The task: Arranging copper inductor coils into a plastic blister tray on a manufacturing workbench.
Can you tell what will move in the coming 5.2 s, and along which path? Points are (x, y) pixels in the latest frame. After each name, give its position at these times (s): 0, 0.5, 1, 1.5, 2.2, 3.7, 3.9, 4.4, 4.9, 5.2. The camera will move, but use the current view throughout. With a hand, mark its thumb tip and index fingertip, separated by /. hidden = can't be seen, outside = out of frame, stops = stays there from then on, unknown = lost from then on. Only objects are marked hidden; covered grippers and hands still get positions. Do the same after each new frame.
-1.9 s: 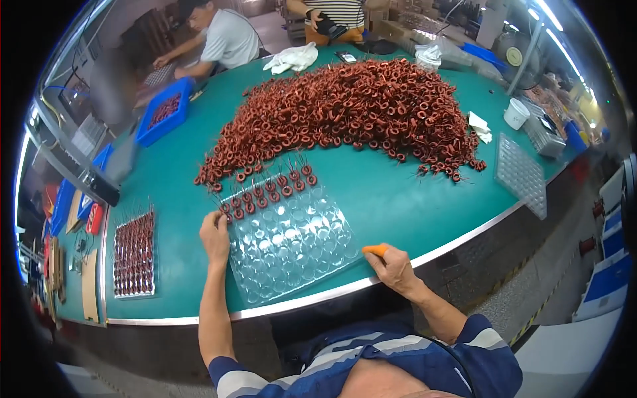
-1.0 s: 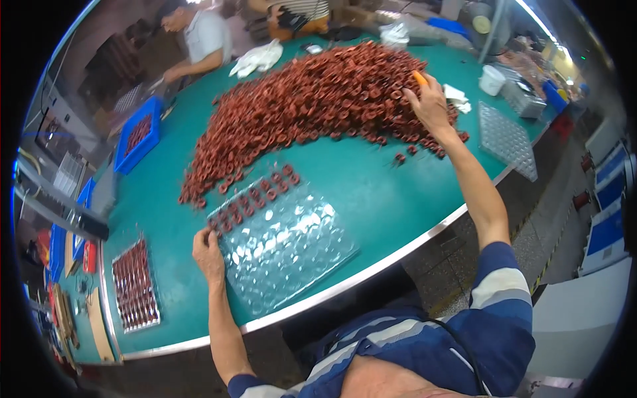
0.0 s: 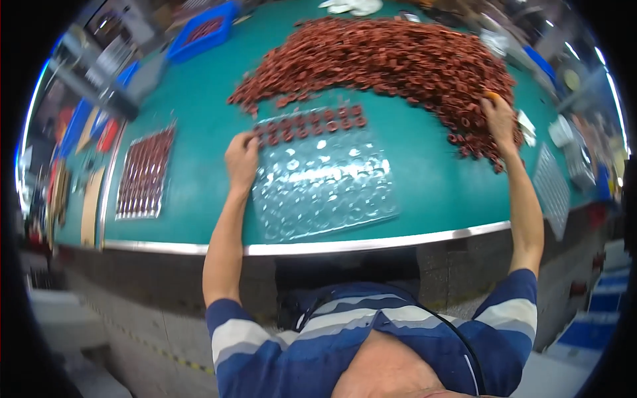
copper inductor coil: hidden hidden (433, 121) (371, 158) (378, 181) (383, 144) (379, 150) (373, 144) (366, 177) (359, 166)
left hand: (250, 141)/(249, 138) (245, 148)/(246, 146) (327, 132)/(324, 118) (380, 162)/(376, 151) (388, 185)/(385, 178) (392, 146)/(393, 135) (391, 159)/(390, 144) (382, 152)/(382, 136) (364, 163)/(373, 172) (365, 162)/(370, 160)
right hand: (480, 97)/(480, 92) (479, 80)/(476, 78) (457, 105)/(443, 103) (399, 147)/(392, 136) (395, 159)/(387, 158) (426, 134)/(411, 120) (416, 152)/(400, 147) (413, 138)/(395, 144) (388, 160)/(378, 156) (396, 157)/(380, 158)

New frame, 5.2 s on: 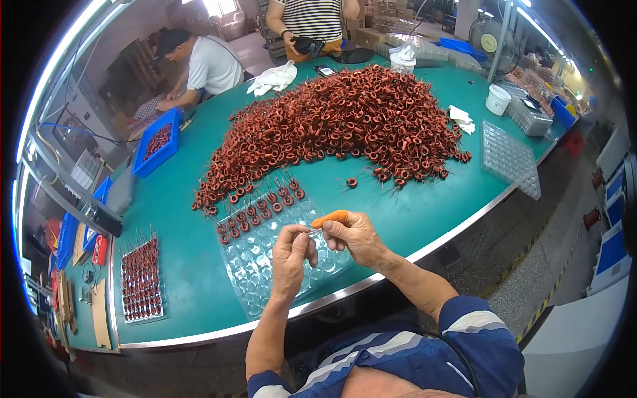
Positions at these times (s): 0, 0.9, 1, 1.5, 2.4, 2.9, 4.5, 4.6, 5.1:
copper inductor coil: (301, 238) (318, 243) (317, 242) (313, 241) (306, 237) (303, 246) (228, 250) stops
copper inductor coil: (352, 183) (352, 183) (352, 183) (352, 183) (352, 183) (352, 183) (331, 205) (324, 211) (295, 261)
left hand: (303, 233)/(309, 230) (322, 253)/(317, 238) (322, 262)/(320, 248) (321, 266)/(312, 255) (313, 233)/(319, 227) (312, 239)/(316, 233) (241, 264)/(242, 256) (254, 263)/(253, 252) (294, 258)/(299, 253)
right hand: (328, 219)/(316, 225) (329, 231)/(324, 243) (328, 234)/(325, 245) (323, 245)/(326, 250) (322, 227)/(315, 216) (336, 213)/(324, 214) (330, 196)/(325, 193) (323, 202)/(317, 199) (293, 249)/(290, 242)

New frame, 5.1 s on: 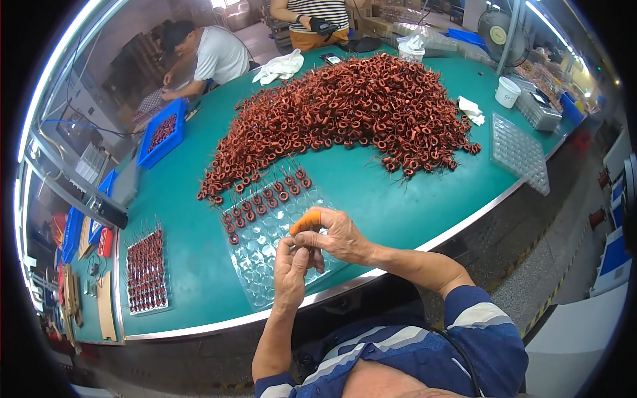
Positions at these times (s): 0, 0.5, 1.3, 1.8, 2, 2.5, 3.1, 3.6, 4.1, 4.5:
copper inductor coil: (301, 251) (301, 247) (279, 248) (290, 246) (295, 256) (299, 262) (288, 252) (304, 247) (302, 256) (301, 263)
left hand: (299, 248)/(305, 242) (302, 244)/(310, 238) (289, 248)/(284, 233) (300, 247)/(294, 232) (302, 256)/(295, 244) (294, 258)/(305, 254) (291, 252)/(297, 242) (309, 250)/(305, 237) (310, 270)/(308, 256) (299, 270)/(302, 261)
right hand: (299, 238)/(296, 231) (306, 238)/(305, 230) (309, 228)/(302, 216) (310, 237)/(301, 238) (316, 236)/(308, 245) (308, 240)/(304, 242) (311, 238)/(304, 236) (315, 239)/(311, 248) (314, 241)/(314, 257) (311, 250)/(314, 262)

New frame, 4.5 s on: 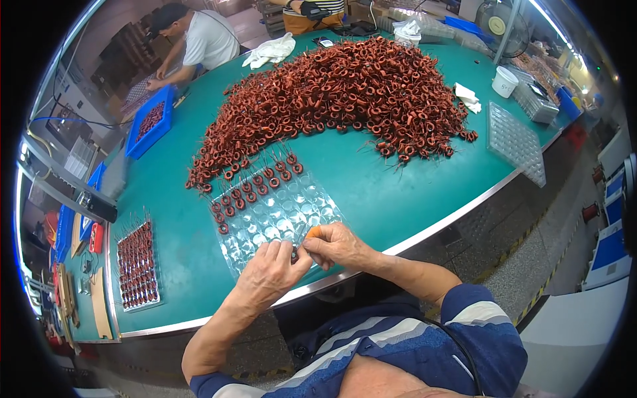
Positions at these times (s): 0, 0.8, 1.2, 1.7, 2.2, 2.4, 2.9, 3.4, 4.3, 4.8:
copper inductor coil: (294, 255) (283, 234) (283, 237) (289, 241) (295, 244) (286, 252) (292, 253) (293, 209) (235, 221) (234, 223)
left hand: (292, 262)/(295, 253) (286, 237)/(286, 225) (291, 238)/(290, 228) (303, 252)/(303, 247) (293, 246)/(296, 239) (287, 250)/(292, 243) (294, 253)/(298, 248) (218, 254)/(207, 244) (213, 263)/(212, 258) (213, 266)/(211, 261)
right hand: (303, 242)/(307, 253) (299, 224)/(295, 219) (298, 229)/(289, 216) (303, 221)/(298, 232) (308, 222)/(299, 230) (307, 231)/(296, 225) (298, 245)/(293, 233) (309, 193)/(305, 186) (229, 214)/(229, 202) (334, 174)/(332, 154)

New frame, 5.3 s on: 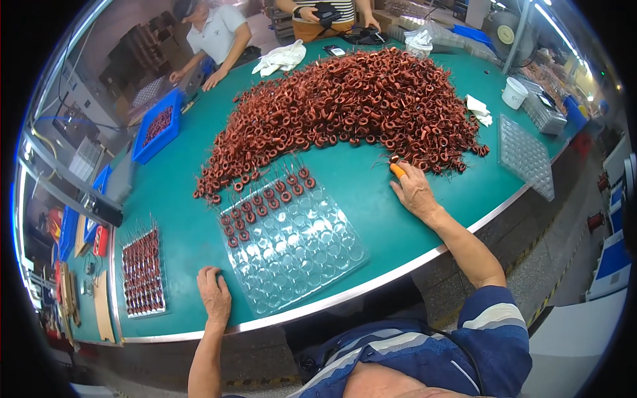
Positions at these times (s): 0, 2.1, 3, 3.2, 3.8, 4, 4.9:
copper inductor coil: hidden (390, 175) (388, 182) (388, 184) (387, 181) (393, 179) (324, 272)
left hand: (219, 278)/(218, 271) (218, 279)/(217, 272) (218, 279)/(217, 272) (218, 279)/(217, 272) (218, 281)/(216, 273) (218, 277)/(217, 270) (308, 289)/(300, 265)
right hand: (393, 184)/(396, 168) (395, 182)/(394, 177) (392, 182)/(391, 174) (392, 182)/(392, 173) (388, 184)/(390, 176) (396, 180)/(397, 173) (328, 259)/(321, 255)

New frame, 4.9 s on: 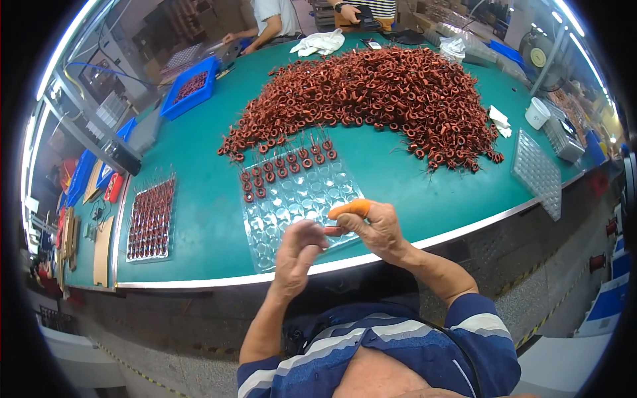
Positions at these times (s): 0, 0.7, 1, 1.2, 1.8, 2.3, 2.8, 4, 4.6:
copper inductor coil: (333, 231) (331, 229) (325, 235) (327, 232) (334, 222) (323, 217) (326, 224) (322, 217) (320, 225)
left hand: (315, 246)/(312, 222) (335, 230)/(341, 221) (330, 236)/(338, 225) (326, 212)/(336, 213) (336, 220)/(346, 212) (324, 213)/(332, 207) (332, 225)/(335, 213) (328, 224)/(329, 211) (324, 226)/(328, 219)
right hand: (339, 218)/(333, 215) (336, 224)/(337, 210) (340, 229)/(340, 216) (335, 230)/(341, 225) (355, 195)/(348, 199) (344, 195)/(339, 191) (341, 213)/(340, 206) (348, 203)/(344, 200) (346, 215)/(337, 214)

